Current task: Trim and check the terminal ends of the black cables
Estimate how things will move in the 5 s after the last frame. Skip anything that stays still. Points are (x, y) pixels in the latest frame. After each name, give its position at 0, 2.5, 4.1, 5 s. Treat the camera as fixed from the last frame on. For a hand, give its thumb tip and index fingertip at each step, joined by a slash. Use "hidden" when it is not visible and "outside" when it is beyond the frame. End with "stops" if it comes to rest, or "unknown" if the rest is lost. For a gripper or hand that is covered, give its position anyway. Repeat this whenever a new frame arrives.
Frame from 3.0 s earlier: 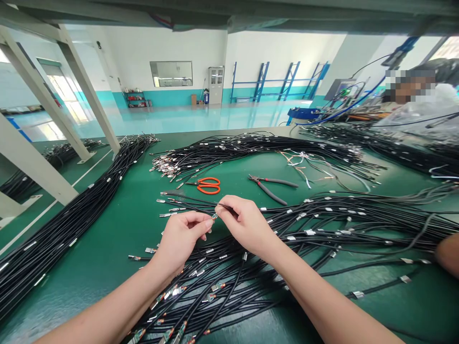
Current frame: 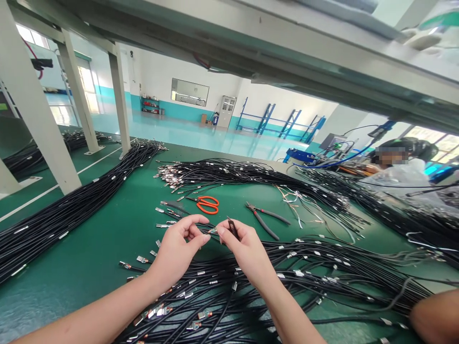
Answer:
small black trimming tool: (234, 229) hidden (163, 168) (231, 226)
black cable with metal terminal: (212, 231) hidden (45, 169) hidden

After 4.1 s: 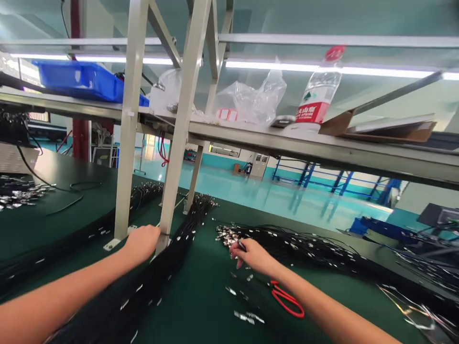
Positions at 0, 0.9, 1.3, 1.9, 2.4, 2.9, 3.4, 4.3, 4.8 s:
small black trimming tool: (242, 247) outside outside outside outside outside outside outside outside
right hand: (233, 253)/(232, 257) outside outside outside outside outside outside outside outside

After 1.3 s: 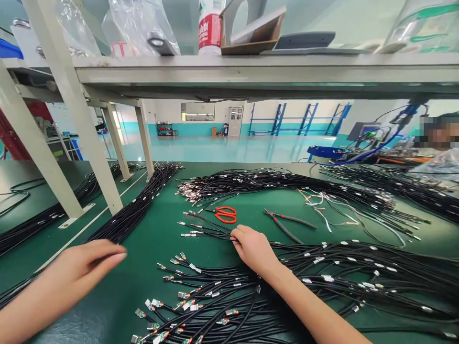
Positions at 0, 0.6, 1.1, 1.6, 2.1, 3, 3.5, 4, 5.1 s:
small black trimming tool: (255, 233) (269, 233) (260, 238) (259, 240) (260, 239) (256, 238) (255, 240) (259, 233) hidden
black cable with metal terminal: hidden (240, 231) (240, 237) (239, 239) (240, 239) (243, 242) (241, 242) (241, 237) hidden
left hand: (146, 255)/(147, 250) (246, 236)/(246, 250) (243, 242)/(242, 240) (241, 241)/(241, 239) (241, 243)/(242, 243) (244, 244)/(245, 248) (241, 244)/(243, 249) (241, 240)/(244, 244) (200, 238)/(199, 224)
right hand: (237, 240)/(234, 244) (250, 227)/(248, 235) (245, 231)/(247, 243) (244, 233)/(247, 245) (244, 230)/(245, 241) (243, 231)/(253, 247) (242, 232)/(250, 248) (246, 228)/(247, 239) (236, 267)/(222, 269)

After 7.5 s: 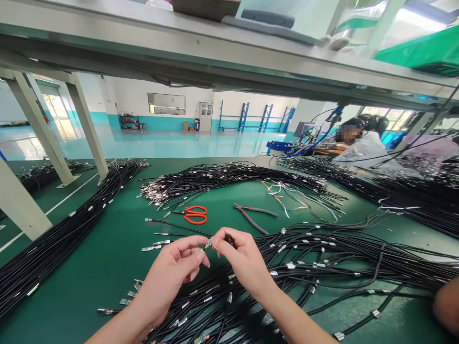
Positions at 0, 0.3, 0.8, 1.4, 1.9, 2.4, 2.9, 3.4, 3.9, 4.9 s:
small black trimming tool: (230, 240) (228, 243) (226, 244) (222, 242) (221, 241) (222, 240) (223, 245) stops
black cable with metal terminal: (208, 245) (206, 248) (205, 250) (202, 249) (201, 248) (201, 245) (206, 252) stops
left hand: (207, 249)/(211, 241) (208, 250)/(210, 253) (205, 249)/(204, 261) (199, 250)/(206, 252) (198, 248)/(203, 250) (200, 248)/(206, 260) (205, 255)/(210, 261) (205, 255)/(209, 262) (207, 253)/(204, 263) (206, 257)/(206, 265)
right hand: (213, 238)/(217, 253) (212, 240)/(215, 255) (210, 241)/(216, 255) (207, 243)/(209, 254) (204, 242)/(206, 248) (207, 239)/(207, 248) (209, 241)/(215, 256) (209, 244)/(216, 258) (208, 244)/(214, 257) (208, 244)/(218, 258)

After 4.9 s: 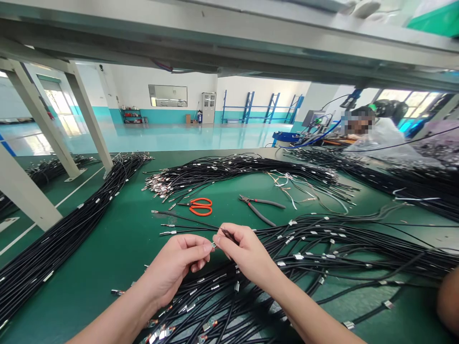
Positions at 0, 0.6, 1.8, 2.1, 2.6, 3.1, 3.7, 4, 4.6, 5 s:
small black trimming tool: (229, 236) (238, 230) (228, 234) (233, 234) stops
black cable with metal terminal: hidden (169, 221) (165, 219) (189, 228) (208, 245) (210, 242) (210, 243) (208, 244) (209, 238) (209, 241)
left hand: (213, 248)/(213, 256) (221, 256)/(223, 254) (175, 213)/(179, 214) (202, 232)/(203, 245) (217, 251)/(221, 251) (215, 247)/(218, 252) (213, 248)/(213, 259) (213, 247)/(214, 258) (212, 242)/(214, 248) (209, 245)/(214, 245)
right hand: (215, 235)/(226, 249) (223, 222)/(228, 240) (223, 232)/(221, 240) (215, 232)/(211, 234) (216, 231)/(216, 243) (216, 232)/(217, 244) (216, 234)/(222, 249) (215, 234)/(221, 248) (214, 231)/(210, 233) (215, 230)/(220, 243)

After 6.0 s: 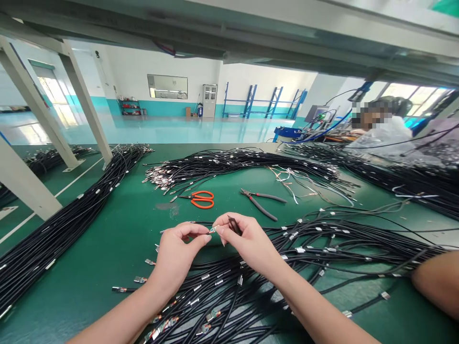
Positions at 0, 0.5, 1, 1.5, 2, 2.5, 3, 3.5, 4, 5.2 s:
black cable with metal terminal: (212, 230) (213, 231) (215, 245) (216, 252) stops
left hand: (212, 236)/(212, 232) (210, 235)/(213, 234) (207, 243)/(215, 247) (208, 250)/(214, 256) stops
right hand: (217, 225)/(217, 232) (218, 226)/(217, 233) (231, 223)/(226, 226) (235, 249)/(233, 253) (236, 255)/(227, 255) (236, 254)/(227, 256) (235, 254)/(228, 258) (236, 256)/(227, 259) (236, 254)/(227, 258) (239, 255)/(225, 255)

